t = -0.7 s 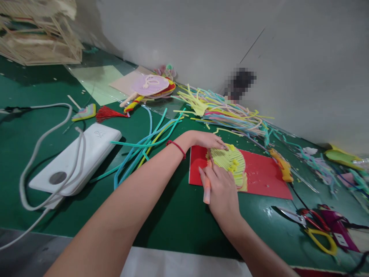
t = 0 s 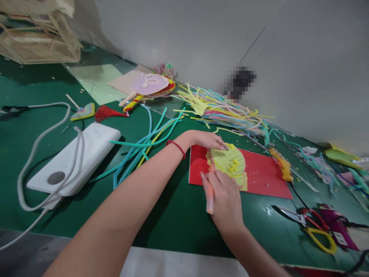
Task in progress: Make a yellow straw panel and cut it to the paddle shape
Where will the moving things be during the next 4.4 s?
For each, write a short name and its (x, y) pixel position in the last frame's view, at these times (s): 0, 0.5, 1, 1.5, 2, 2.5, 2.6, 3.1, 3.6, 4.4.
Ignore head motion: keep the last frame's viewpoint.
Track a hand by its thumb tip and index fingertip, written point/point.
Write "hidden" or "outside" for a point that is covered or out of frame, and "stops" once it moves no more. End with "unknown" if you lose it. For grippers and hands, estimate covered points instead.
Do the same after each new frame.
orange marker pen: (210, 191) (209, 192) (208, 194) (207, 195) (207, 193) (209, 198) (206, 195) (206, 185) (209, 193) (210, 198)
left hand: (224, 149)/(227, 150) (220, 165)/(231, 155) (219, 164)/(231, 154) (218, 163)/(231, 154) (218, 164)/(230, 153) (220, 163)/(229, 155) (225, 159)/(231, 154) (222, 158)/(230, 154) unknown
right hand: (205, 178)/(204, 184) (209, 179)/(204, 180) (207, 181)/(204, 183) (205, 179)/(203, 186) (206, 179)/(204, 185) (205, 181)/(205, 188) (203, 179)/(204, 187) (202, 172)/(203, 178) (205, 180)/(205, 184) (205, 182)/(207, 191)

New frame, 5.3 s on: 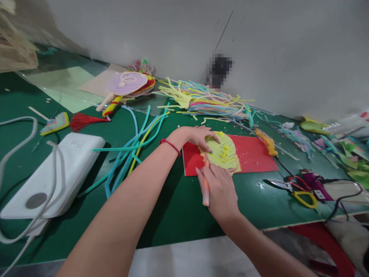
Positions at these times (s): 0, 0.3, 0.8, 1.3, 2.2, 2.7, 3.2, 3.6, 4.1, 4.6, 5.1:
orange marker pen: (206, 185) (210, 192) (208, 191) (207, 185) (211, 193) (208, 184) (214, 194) (213, 196) (209, 184) (213, 196) (218, 201)
right hand: (200, 172)/(201, 177) (202, 176)/(204, 183) (200, 175)/(203, 183) (200, 171)/(201, 177) (202, 175)/(203, 183) (200, 169)/(201, 176) (204, 176)/(205, 183) (203, 175)/(204, 184) (201, 169)/(202, 177) (205, 178)/(206, 186) (208, 183)/(209, 191)

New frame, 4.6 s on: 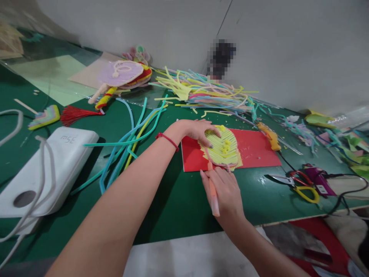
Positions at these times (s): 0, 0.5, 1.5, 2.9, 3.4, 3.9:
orange marker pen: (213, 192) (217, 197) (255, 140) hidden (279, 138) (279, 138)
fan-shaped bunch of yellow straws: (178, 88) (178, 88) (178, 88) hidden (282, 109) (279, 126)
left hand: (207, 147)/(219, 137) (208, 147)/(219, 137) (199, 120)/(202, 122) unknown
right hand: (204, 173)/(205, 182) (207, 178)/(208, 187) (259, 136)/(252, 129) (260, 134)/(248, 131) (261, 155)/(243, 135) (260, 148)/(246, 152)

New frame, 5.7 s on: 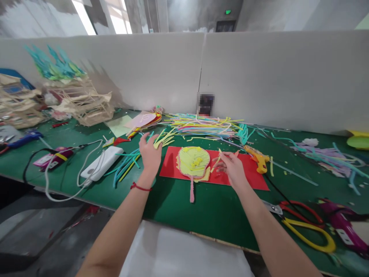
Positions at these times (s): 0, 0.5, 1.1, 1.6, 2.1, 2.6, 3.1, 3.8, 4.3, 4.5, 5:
yellow paddle with pink handle: (193, 162) (195, 161) (201, 136) (201, 137) stops
short yellow straw piece: (216, 163) (212, 172) (224, 164) (223, 155) (200, 164) (185, 175) (187, 175) (193, 178) (194, 172) (195, 173) (194, 176)
left hand: (162, 144)/(161, 137) (184, 155)/(181, 156) (188, 134)/(187, 134) (194, 133)/(194, 131) (196, 165)/(201, 164) (176, 172)/(179, 173) (180, 173)/(181, 175) (188, 175)/(189, 176) (189, 172)/(189, 173) stops
right hand: (218, 152)/(221, 155) (210, 160)/(214, 163) (225, 151)/(227, 156) (230, 149)/(232, 154) (204, 162)/(210, 165) (194, 182)/(190, 177) (203, 176)/(197, 173) (199, 182)/(198, 177) (200, 174)/(199, 175) (202, 172)/(203, 178) (213, 163)/(215, 164)

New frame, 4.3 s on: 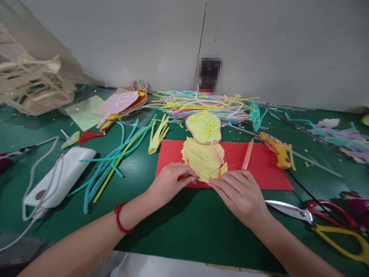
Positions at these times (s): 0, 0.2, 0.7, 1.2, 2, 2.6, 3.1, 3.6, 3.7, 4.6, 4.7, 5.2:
yellow paddle with pink handle: (204, 127) (204, 127) (204, 127) (205, 127) (216, 105) stops
yellow straw panel: (203, 159) (203, 159) (203, 159) (203, 159) (203, 159) (203, 159) (203, 159) (203, 159) (203, 159) (203, 159) (203, 159) (202, 143)
short yellow straw piece: (202, 181) (205, 180) (203, 183) (202, 183) (201, 184) (205, 180) (204, 181) (204, 178) (204, 178) (202, 179) (202, 180) (203, 171)
left hand: (195, 179)/(196, 181) (196, 179)/(196, 184) (192, 177)/(193, 178) (192, 178)/(192, 178) (191, 178)/(191, 179) (196, 173)/(195, 173) (195, 174)/(195, 172) (195, 175)/(196, 171) (194, 175)/(195, 171) (190, 171)/(192, 167) (190, 171)/(192, 167) (186, 161)/(182, 154)
right hand: (214, 184)/(211, 185) (215, 180)/(216, 189) (227, 164)/(229, 164) (223, 154)/(223, 156) (231, 125)/(232, 120) (220, 158)/(221, 148) (223, 152)/(226, 146) (218, 150)/(218, 144) (219, 152)/(220, 147) (226, 149)/(226, 144) (223, 145)/(221, 146) (218, 142)/(217, 143)

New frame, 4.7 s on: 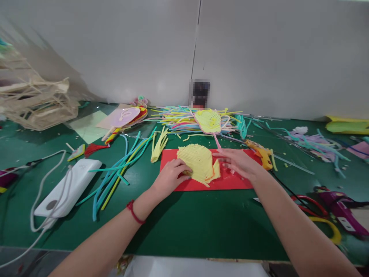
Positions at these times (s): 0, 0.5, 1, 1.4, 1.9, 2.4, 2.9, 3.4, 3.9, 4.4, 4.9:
yellow straw panel: (198, 162) (200, 150) (219, 131) (211, 122) (217, 125) (211, 119) (206, 123) stops
short yellow straw piece: (201, 182) (201, 173) stops
yellow-orange hot glue gun: (262, 154) (262, 154) (262, 154) (262, 154) (264, 145) (286, 129) (245, 146) (243, 145) (245, 144) (247, 144) (250, 143)
left hand: (189, 176)/(191, 172) (186, 167)/(182, 161) (205, 138)/(205, 138) (192, 128)/(198, 128) (199, 129)/(200, 125) (200, 131)/(201, 129) (203, 135)/(204, 133) stops
right hand: (216, 151)/(215, 152) (212, 149)/(211, 150) (244, 137)/(239, 137) (246, 151)/(246, 149) (264, 149)/(261, 154) (267, 137)/(272, 142) (229, 156)/(240, 156) (231, 156)/(240, 155) (231, 156)/(242, 156) (233, 155)/(244, 156) (236, 155)/(246, 155)

